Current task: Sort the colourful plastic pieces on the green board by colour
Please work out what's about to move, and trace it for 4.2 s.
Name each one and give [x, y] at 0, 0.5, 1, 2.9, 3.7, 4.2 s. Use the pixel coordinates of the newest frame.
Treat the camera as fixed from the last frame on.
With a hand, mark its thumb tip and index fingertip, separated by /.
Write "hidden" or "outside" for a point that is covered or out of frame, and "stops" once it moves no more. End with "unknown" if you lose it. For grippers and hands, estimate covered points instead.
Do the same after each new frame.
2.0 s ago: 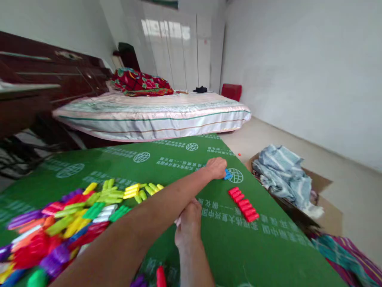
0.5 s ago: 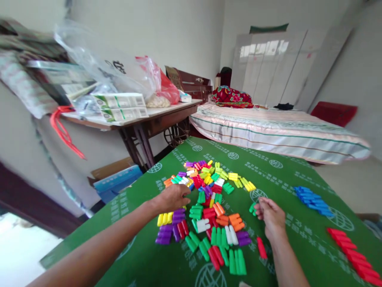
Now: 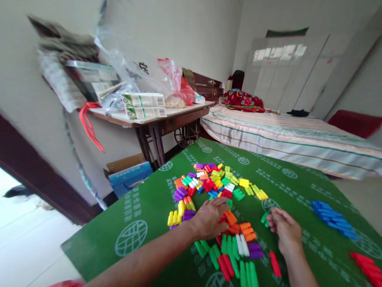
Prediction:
blue ribbed plastic piece: [213, 194] [213, 194] [217, 194] [314, 197] [324, 208] [331, 214]
left hand: [226, 227]/[230, 208] [210, 196]/[211, 196] [214, 196]/[216, 194] unknown
right hand: [270, 209]/[272, 209] [269, 209]/[270, 209] [269, 206]/[270, 208] [308, 198]/[315, 197] [320, 201]/[332, 204] [339, 201]/[345, 205]

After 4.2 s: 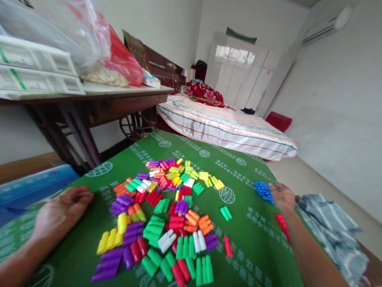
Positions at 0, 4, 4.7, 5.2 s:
blue ribbed plastic piece: [171, 188] hidden [234, 191] [258, 194]
right hand: [272, 184]/[274, 186] [175, 193]/[177, 193] [234, 191]/[233, 194] [259, 198]/[257, 198]

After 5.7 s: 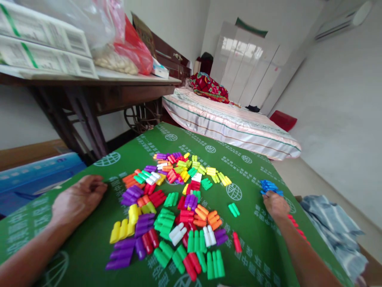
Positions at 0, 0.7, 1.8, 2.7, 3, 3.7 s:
purple ribbed plastic piece: [191, 203] [191, 203] [219, 216] [273, 229] [274, 225] [250, 220]
right hand: [265, 194]/[265, 199] [260, 197]/[261, 201] [224, 217]/[218, 213] [272, 231]/[271, 226] [273, 227]/[276, 221] [250, 224]/[250, 216]

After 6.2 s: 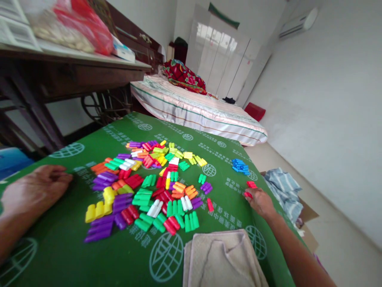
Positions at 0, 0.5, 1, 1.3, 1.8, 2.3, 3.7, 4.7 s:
red ribbed plastic piece: [248, 195] [247, 195] [253, 198] [254, 198] [253, 200] stops
orange ribbed plastic piece: [179, 187] [179, 187] [179, 187] [179, 187] [179, 187] [179, 187] [179, 197] [177, 197]
right hand: [247, 196]/[245, 193] [255, 199]/[246, 195] [253, 201]/[249, 195] [255, 202]/[251, 194] [235, 201]/[228, 195] [187, 197]/[181, 194] [178, 202]/[173, 195] [177, 200]/[176, 189]

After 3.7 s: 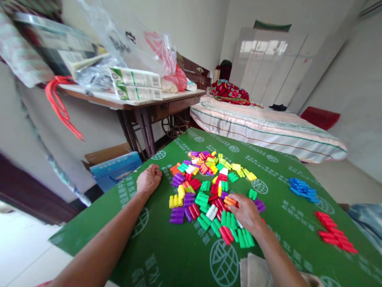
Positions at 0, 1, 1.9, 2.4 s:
left hand: [160, 172]/[159, 170] [159, 172]/[158, 170] [203, 171]/[205, 167] [206, 176]/[205, 170]
right hand: [231, 206]/[225, 198] [230, 203]/[227, 193] [228, 203]/[227, 191] [234, 199]/[231, 188]

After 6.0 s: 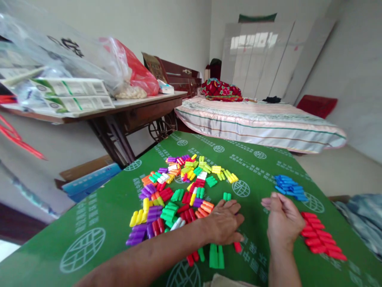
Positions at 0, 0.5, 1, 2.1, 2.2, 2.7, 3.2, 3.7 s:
purple ribbed plastic piece: [217, 203] [217, 203] [217, 203] [217, 203] [217, 203] [220, 203] [264, 226] hidden
purple ribbed plastic piece: hidden [222, 231] [222, 231] [275, 239] stops
left hand: [244, 243]/[242, 223] [216, 235]/[223, 212] [211, 229]/[214, 218] [273, 246]/[272, 240] [263, 236]/[262, 230] [217, 207]/[219, 202] [265, 236]/[259, 227] [277, 241]/[272, 233]
right hand: [273, 193]/[273, 194] [252, 195]/[252, 196] [247, 196]/[247, 197] [342, 219]/[316, 206] [341, 218]/[316, 206] [343, 218]/[316, 206] [372, 233]/[340, 217] outside/[367, 231]

